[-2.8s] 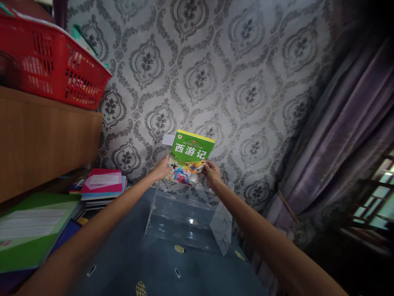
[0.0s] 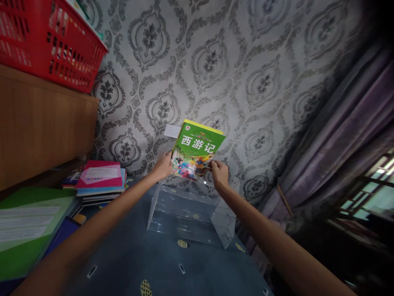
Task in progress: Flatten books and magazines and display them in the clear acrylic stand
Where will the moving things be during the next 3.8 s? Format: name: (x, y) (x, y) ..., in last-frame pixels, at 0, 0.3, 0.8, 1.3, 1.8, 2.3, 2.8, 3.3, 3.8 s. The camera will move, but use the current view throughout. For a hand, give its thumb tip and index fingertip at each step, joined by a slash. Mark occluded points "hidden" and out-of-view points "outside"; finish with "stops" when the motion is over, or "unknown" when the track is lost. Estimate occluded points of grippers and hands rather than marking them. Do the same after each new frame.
right hand: (211, 162)/(205, 162) (210, 164)/(205, 162) (209, 167)/(207, 162) (209, 164)/(211, 151) (216, 140)/(216, 133) (208, 161)/(204, 160) (206, 164)/(203, 165) stops

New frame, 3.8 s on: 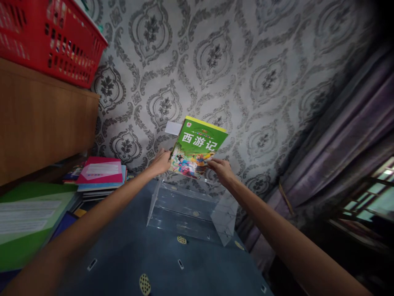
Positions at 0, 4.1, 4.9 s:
right hand: (205, 161)/(204, 161) (200, 166)/(205, 170) (202, 167)/(204, 168)

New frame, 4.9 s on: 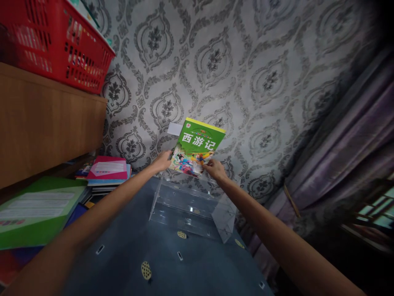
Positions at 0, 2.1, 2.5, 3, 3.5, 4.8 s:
green and white hidden-picture puzzle book: (38, 208) (38, 208) (28, 211) (29, 207) (23, 214) outside
left hand: (170, 161)/(174, 156) (168, 256)/(185, 243) (79, 222)/(68, 208) (66, 219)/(51, 207) (58, 231)/(46, 223) outside
right hand: (202, 166)/(205, 167) (170, 257)/(163, 253) (169, 258)/(162, 256) (169, 257)/(162, 255) (168, 258)/(161, 256) (156, 287)/(150, 272)

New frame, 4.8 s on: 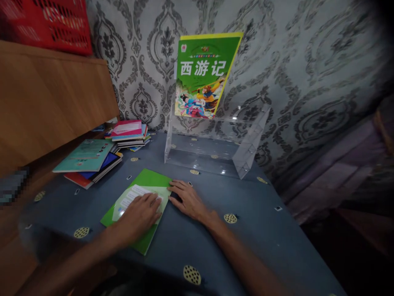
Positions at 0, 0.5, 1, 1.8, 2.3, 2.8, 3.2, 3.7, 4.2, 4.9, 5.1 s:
green and white hidden-picture puzzle book: (139, 206) (140, 207) (138, 210) (141, 201) (141, 204) (135, 208) (137, 209) (143, 193) (156, 187) (157, 167) (159, 169)
left hand: (159, 211)/(162, 204) (146, 175)/(151, 169) (145, 176)/(151, 170) (146, 175)/(152, 170) (147, 174)/(152, 170) (138, 173)/(138, 171) (136, 174)/(137, 170) (135, 170)/(137, 173) (145, 168)/(142, 174) (147, 152)/(142, 162) (146, 151)/(147, 160)
right hand: (169, 197)/(165, 190) (169, 196)/(164, 189) (146, 193)/(150, 178) (129, 261)/(117, 231) (124, 266)/(117, 233) (134, 265)/(130, 235) (107, 252)/(100, 232) (135, 208)/(131, 198) (172, 173)/(169, 182) (183, 173)/(182, 170) (179, 176)/(176, 173)

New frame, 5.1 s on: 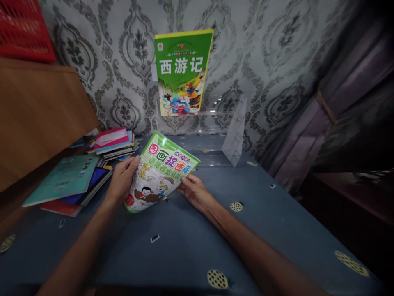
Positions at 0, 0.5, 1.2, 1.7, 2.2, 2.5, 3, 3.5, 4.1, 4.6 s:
green and white hidden-picture puzzle book: (158, 173) (159, 174) (165, 195) (168, 203) stops
left hand: (140, 157)/(143, 167) (136, 159)/(143, 165) (150, 175)/(147, 172) (142, 179)/(145, 175) (141, 181)/(149, 171) (140, 181)/(147, 170) (142, 180)/(148, 172) (145, 181)/(149, 175) (150, 183)/(152, 178) (150, 183)/(152, 177)
right hand: (181, 176)/(176, 175) (179, 175)/(172, 179) (181, 178)/(178, 186) (179, 187)/(189, 197) (140, 214)/(136, 211) (145, 196)/(137, 195) (167, 184)/(163, 177) (177, 188)/(173, 178) (173, 237)/(159, 225) (168, 253)/(156, 231)

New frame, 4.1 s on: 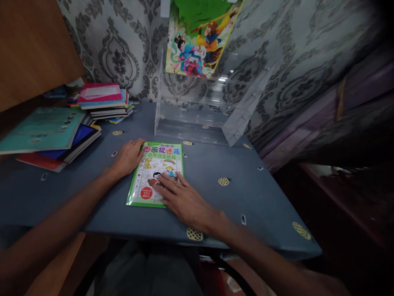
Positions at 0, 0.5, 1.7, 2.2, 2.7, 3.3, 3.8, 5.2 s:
green and white hidden-picture puzzle book: (158, 173) (158, 173) (161, 173) (165, 174) (163, 171) (166, 171) (164, 166) (180, 135)
left hand: (143, 150)/(146, 145) (143, 150)/(146, 144) (148, 148)/(148, 149) (184, 158)/(170, 164) (179, 161)/(175, 167) (175, 160)/(171, 166) (155, 142)/(150, 133) (154, 129)/(150, 132)
right hand: (162, 200)/(149, 189) (156, 211)/(146, 193) (184, 144)/(179, 150) (175, 155)/(169, 151) (177, 150)/(169, 153) (176, 150)/(168, 152) (176, 152)/(172, 148) (206, 124)/(188, 120)

